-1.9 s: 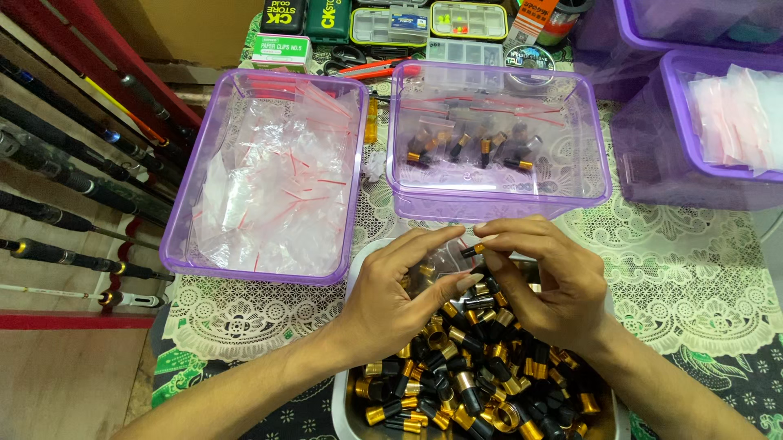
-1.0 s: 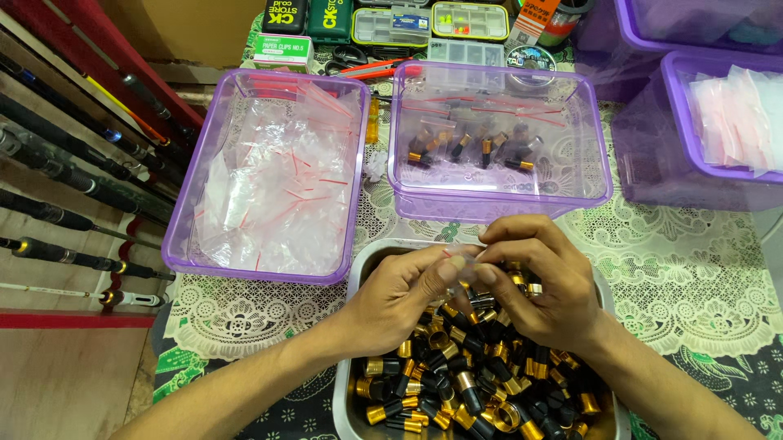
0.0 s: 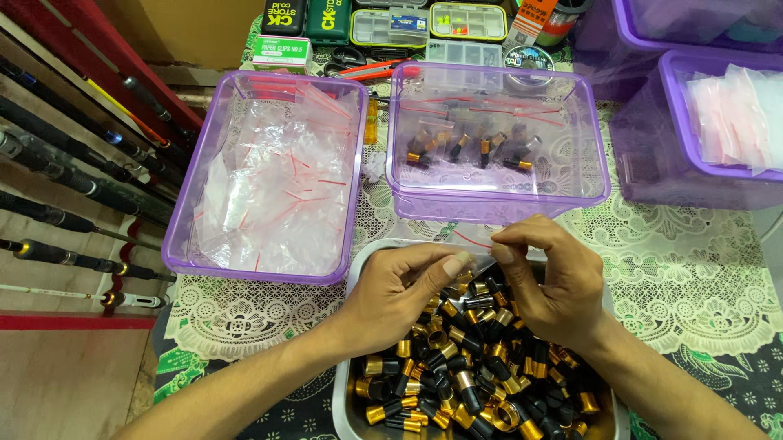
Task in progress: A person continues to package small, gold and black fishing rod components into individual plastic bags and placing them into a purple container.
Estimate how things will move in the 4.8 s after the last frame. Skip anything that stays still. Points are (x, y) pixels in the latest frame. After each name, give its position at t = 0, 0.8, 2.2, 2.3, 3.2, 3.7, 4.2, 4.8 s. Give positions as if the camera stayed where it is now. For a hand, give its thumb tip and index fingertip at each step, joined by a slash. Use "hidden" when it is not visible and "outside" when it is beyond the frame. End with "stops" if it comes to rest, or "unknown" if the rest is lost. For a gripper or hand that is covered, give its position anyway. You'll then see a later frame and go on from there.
small clear zip bag with red seal: (465, 257) (464, 267) (463, 272) (463, 274) (460, 271) (466, 277) (434, 256) (489, 123)
black and gold rod cap: (461, 279) (454, 286) (461, 287) (461, 287) (459, 287) (461, 288) (384, 273) hidden
left hand: (459, 256)/(483, 252) (449, 255)/(463, 253) (461, 271)/(475, 249) (463, 272)/(477, 252) (444, 259)/(451, 261) (452, 273)/(451, 272) (446, 251)/(449, 235) (476, 120)/(493, 117)
right hand: (496, 244)/(494, 235) (485, 257)/(481, 245) (473, 272)/(473, 266) (475, 273)/(474, 269) (480, 270)/(492, 273) (512, 268)/(491, 278) (449, 299)/(455, 294) (449, 301)/(454, 296)

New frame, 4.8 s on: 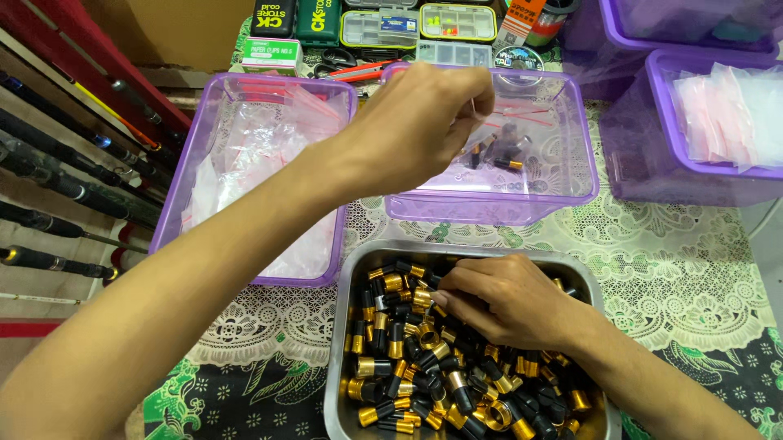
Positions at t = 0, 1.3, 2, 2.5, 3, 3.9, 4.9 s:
small clear zip bag with red seal: (475, 122) hidden hidden (426, 133) (426, 133) hidden hidden
small clear zip bag with red seal: hidden hidden hidden hidden (280, 179) (269, 176) (445, 269)
left hand: (462, 120)/(479, 116) (436, 118)/(446, 120) (430, 113)/(448, 110) (414, 84)/(398, 70) (267, 192)/(247, 191) (280, 176)/(257, 167) (454, 294)/(452, 268)
right hand: (439, 301)/(444, 296) (440, 298)/(448, 297) (440, 298)/(450, 297) (440, 298)/(450, 297) (438, 299)/(445, 296) (439, 297)/(444, 295) (475, 248)/(465, 243)

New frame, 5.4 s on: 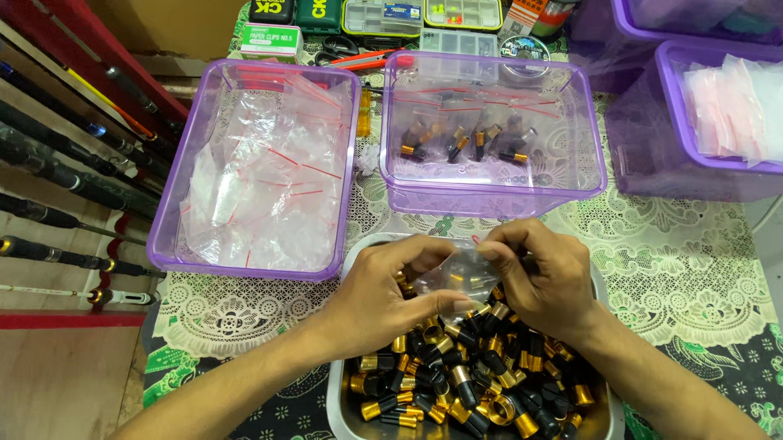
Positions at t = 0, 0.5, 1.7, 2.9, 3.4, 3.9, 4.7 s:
small clear zip bag with red seal: (455, 274) (467, 266) (447, 270) (426, 240) (428, 241) (428, 242) (436, 250)
left hand: (470, 301)/(460, 256) (460, 285)/(461, 255) (470, 282)/(475, 231) (454, 257)/(440, 209) (457, 257)/(440, 208) (457, 258)/(440, 207) (461, 269)/(451, 220)
right hand: (484, 239)/(486, 243) (512, 262)/(494, 226) (463, 271)/(461, 276) (456, 267)/(453, 267) (445, 302)/(454, 285) (448, 304)/(453, 285) (504, 238)/(528, 210)

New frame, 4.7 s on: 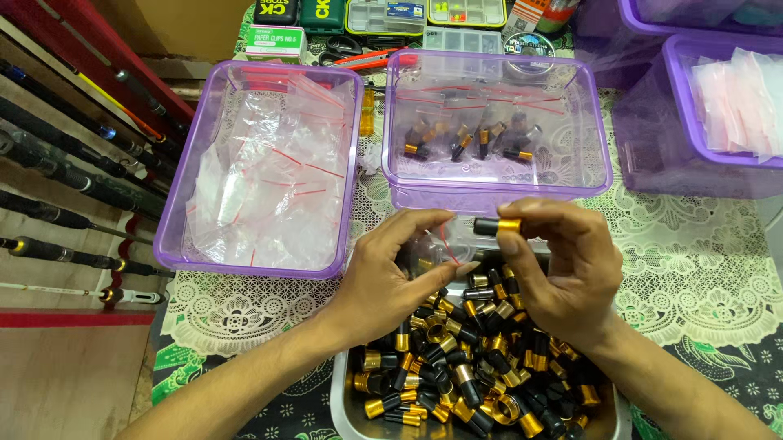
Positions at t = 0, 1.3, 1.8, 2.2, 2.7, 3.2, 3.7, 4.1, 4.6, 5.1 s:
small clear zip bag with red seal: (438, 248) (451, 252) (481, 243) (472, 251) (467, 257) (462, 256) (465, 259) (466, 261) (459, 266) (456, 269)
black and gold rod cap: (497, 227) (444, 265) (462, 262) (455, 268) (448, 269) (450, 265) (453, 269) (456, 269) hidden hidden
left hand: (463, 267)/(452, 218) (471, 288)/(465, 225) (458, 246)/(471, 245) (467, 267)/(474, 244) (451, 249)/(461, 244) (459, 257)/(460, 240) (453, 254)/(459, 249) (453, 250)/(463, 247) (451, 248)/(470, 245) (453, 249)/(467, 255)
right hand: (506, 236)/(530, 208) (495, 260)/(486, 255) (536, 242)/(522, 237) (518, 256)/(504, 247) (491, 251)/(495, 231) (493, 249)/(495, 233) (494, 249)/(497, 238) (491, 248)/(496, 236) (466, 259)/(464, 252) (466, 260)/(466, 258)

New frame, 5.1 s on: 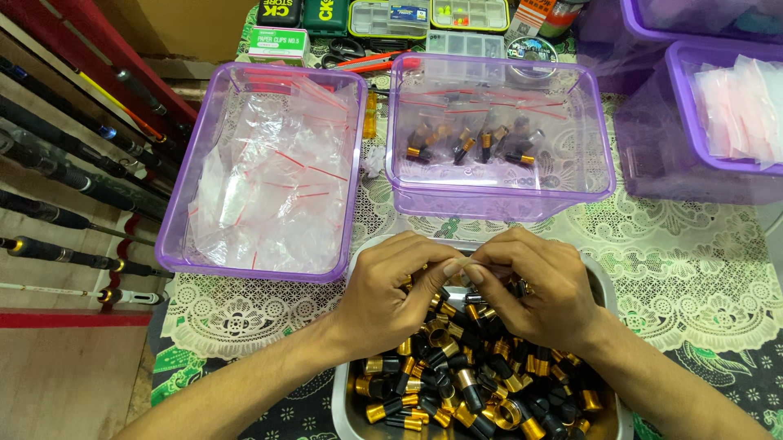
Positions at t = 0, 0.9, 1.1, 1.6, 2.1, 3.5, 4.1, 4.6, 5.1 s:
small clear zip bag with red seal: (460, 274) (461, 262) (462, 262) (472, 267) (475, 279) (500, 130) stops
black and gold rod cap: hidden (446, 269) (447, 268) (456, 274) (470, 284) (494, 153) stops
left hand: (458, 254)/(472, 260) (438, 240)/(453, 246) (443, 246)/(453, 248) (458, 263)/(465, 266) (445, 279)/(450, 265) (467, 118)/(495, 120) (509, 127)/(506, 120) (504, 176)/(495, 170) (522, 177)/(516, 174)
right hand: (470, 264)/(470, 262) (485, 250)/(492, 252) (488, 246)/(492, 249) (522, 244)/(494, 261) (459, 291)/(451, 286) (452, 291)/(452, 286) (452, 290)/(453, 287) stops

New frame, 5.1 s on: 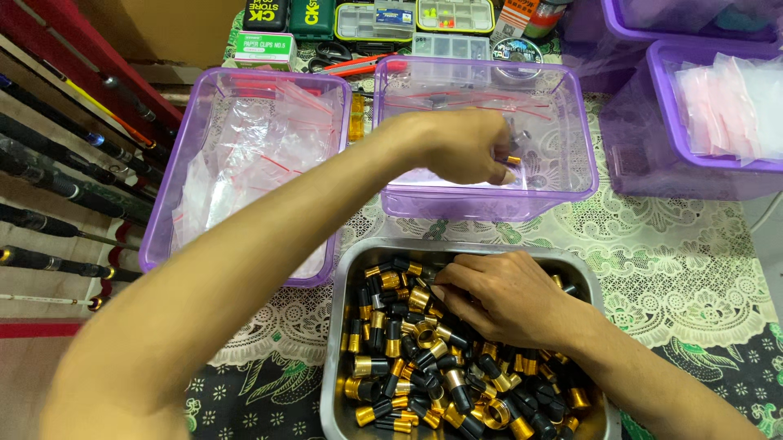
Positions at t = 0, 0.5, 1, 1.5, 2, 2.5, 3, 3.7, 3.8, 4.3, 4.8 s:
small clear zip bag with red seal: hidden hidden (268, 178) (313, 173) (456, 274) (454, 275) (449, 264) (430, 263) (431, 265) (427, 276) (424, 255)
left hand: (505, 177)/(501, 174) (325, 172)/(264, 193) (243, 186)/(242, 193) (299, 186)/(304, 165) (450, 271)/(454, 267) (450, 260)/(463, 262) (434, 255)/(448, 252) (459, 289)/(448, 228) (458, 294)/(453, 234) (460, 293)/(456, 246) (449, 272)/(442, 229)
right hand: (440, 293)/(445, 288) (439, 293)/(440, 289) (439, 293)/(437, 287) (440, 294)/(438, 286) (489, 281)/(472, 253) (474, 250)/(477, 258) (500, 275)/(467, 244) (455, 304)/(445, 275) (459, 302)/(445, 279) (459, 320)/(433, 270) (489, 250)/(460, 251)

